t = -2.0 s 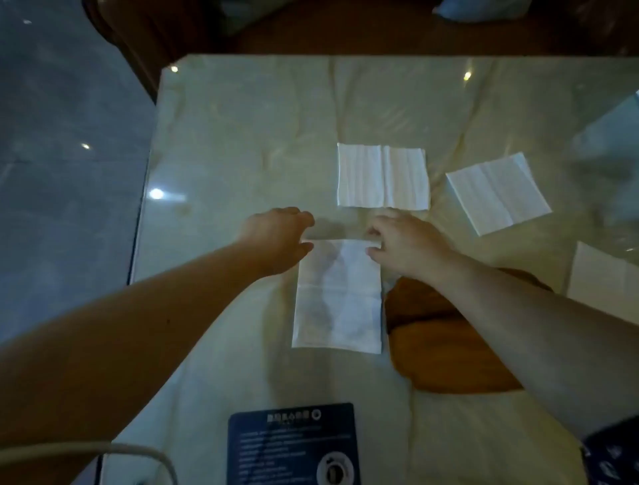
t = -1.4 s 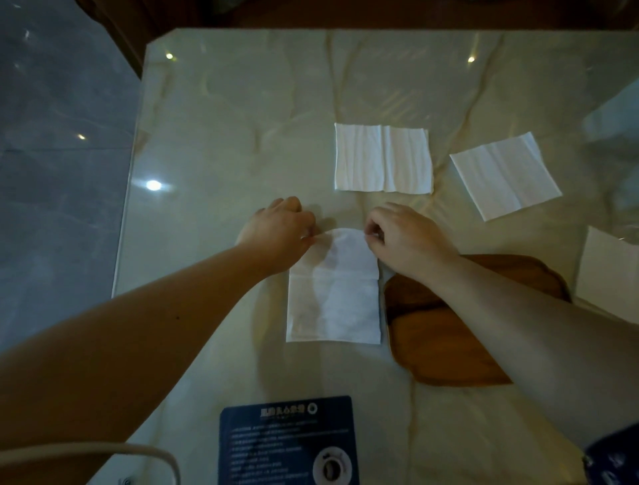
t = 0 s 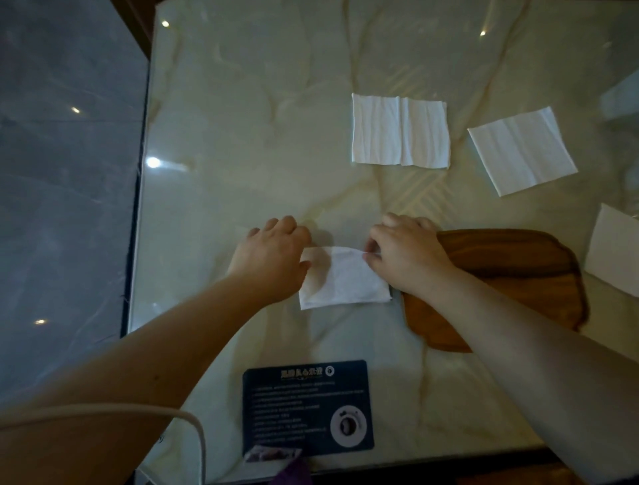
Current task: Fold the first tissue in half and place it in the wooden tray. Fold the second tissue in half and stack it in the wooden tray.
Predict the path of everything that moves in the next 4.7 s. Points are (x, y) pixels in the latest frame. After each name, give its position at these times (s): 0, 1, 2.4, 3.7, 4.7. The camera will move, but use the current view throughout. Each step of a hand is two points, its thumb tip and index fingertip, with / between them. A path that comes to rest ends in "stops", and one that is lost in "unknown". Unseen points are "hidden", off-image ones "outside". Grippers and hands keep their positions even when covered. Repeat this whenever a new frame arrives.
white tissue: (342, 278) (475, 288) (500, 289) stops
white tissue: (400, 132) (400, 132) (403, 134) (435, 161) (431, 179)
left hand: (312, 255)/(309, 237) (442, 263)/(444, 256) (365, 135)/(342, 135) (418, 127)/(417, 121) (401, 161)/(393, 155)
right hand: (363, 249)/(368, 246) (505, 255)/(508, 249) (439, 148)/(450, 161) (452, 124)/(444, 86) (438, 144)/(433, 144)

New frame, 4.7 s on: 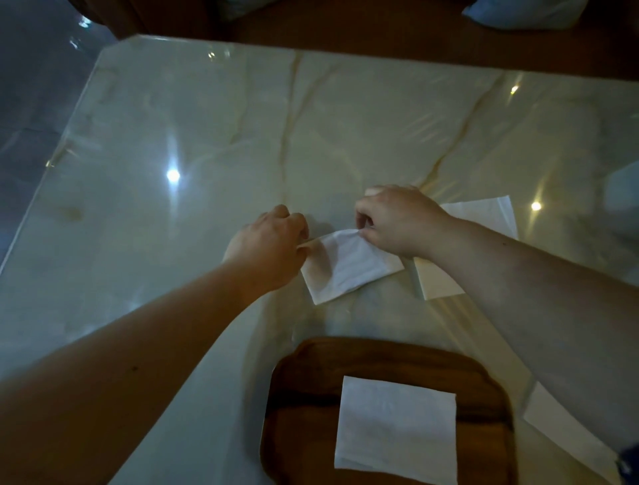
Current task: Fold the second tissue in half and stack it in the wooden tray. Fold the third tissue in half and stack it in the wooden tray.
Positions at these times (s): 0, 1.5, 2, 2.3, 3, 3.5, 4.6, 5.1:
white tissue: (348, 264) (399, 434) stops
white tissue: (474, 222) (474, 222) (474, 222) (465, 249) (459, 256) (453, 281) (441, 287) (402, 404)
left hand: (310, 241)/(306, 231) (357, 384)/(360, 386) (399, 269)/(395, 261) (421, 208)/(408, 193) (420, 277)/(395, 281) (431, 240)/(433, 235) (418, 255)/(413, 255) (377, 359)/(375, 353)
right hand: (359, 225)/(356, 223) (431, 408)/(436, 397) (512, 282)/(526, 278) (514, 265)/(529, 263) (508, 225)/(510, 224) (498, 256)/(496, 235) (481, 274)/(488, 276) (453, 394)/(466, 391)

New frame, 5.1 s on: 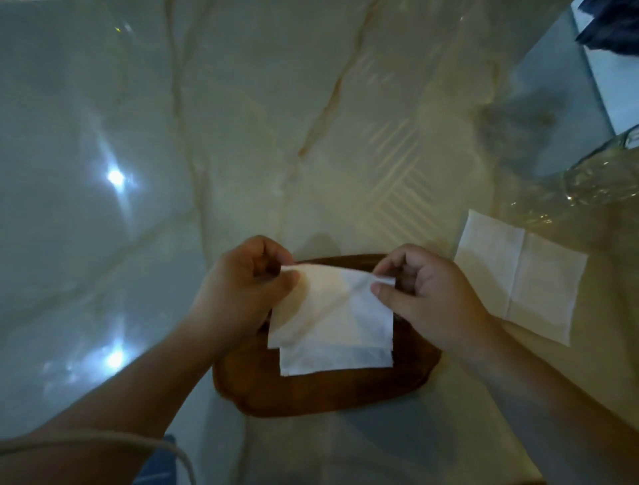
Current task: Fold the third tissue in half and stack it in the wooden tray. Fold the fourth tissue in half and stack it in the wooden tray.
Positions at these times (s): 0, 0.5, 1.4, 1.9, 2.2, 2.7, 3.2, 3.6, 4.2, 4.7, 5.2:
white tissue: (332, 308) (335, 331) (348, 335) stops
white tissue: (519, 275) (519, 275) (519, 275) (519, 275) (515, 276) (529, 289) (529, 297) (545, 320) (533, 326) (521, 318) (466, 319)
left hand: (297, 273)/(290, 267) (290, 306)/(290, 301) (364, 327)/(356, 308) (482, 248)/(476, 233) (495, 221)/(491, 200) (490, 267)/(468, 262) (514, 268)/(501, 250) (521, 276)/(500, 275) (521, 331)/(482, 316) (496, 278)/(488, 276) (420, 279)/(420, 272)
right hand: (370, 285)/(376, 277) (364, 299)/(362, 293) (454, 349)/(461, 342) (578, 317)/(598, 334) (563, 316)/(567, 320) (597, 287)/(602, 286) (582, 263)/(581, 251) (595, 300)/(593, 284) (564, 344)/(567, 338) (559, 300)/(563, 299) (508, 278)/(520, 272)

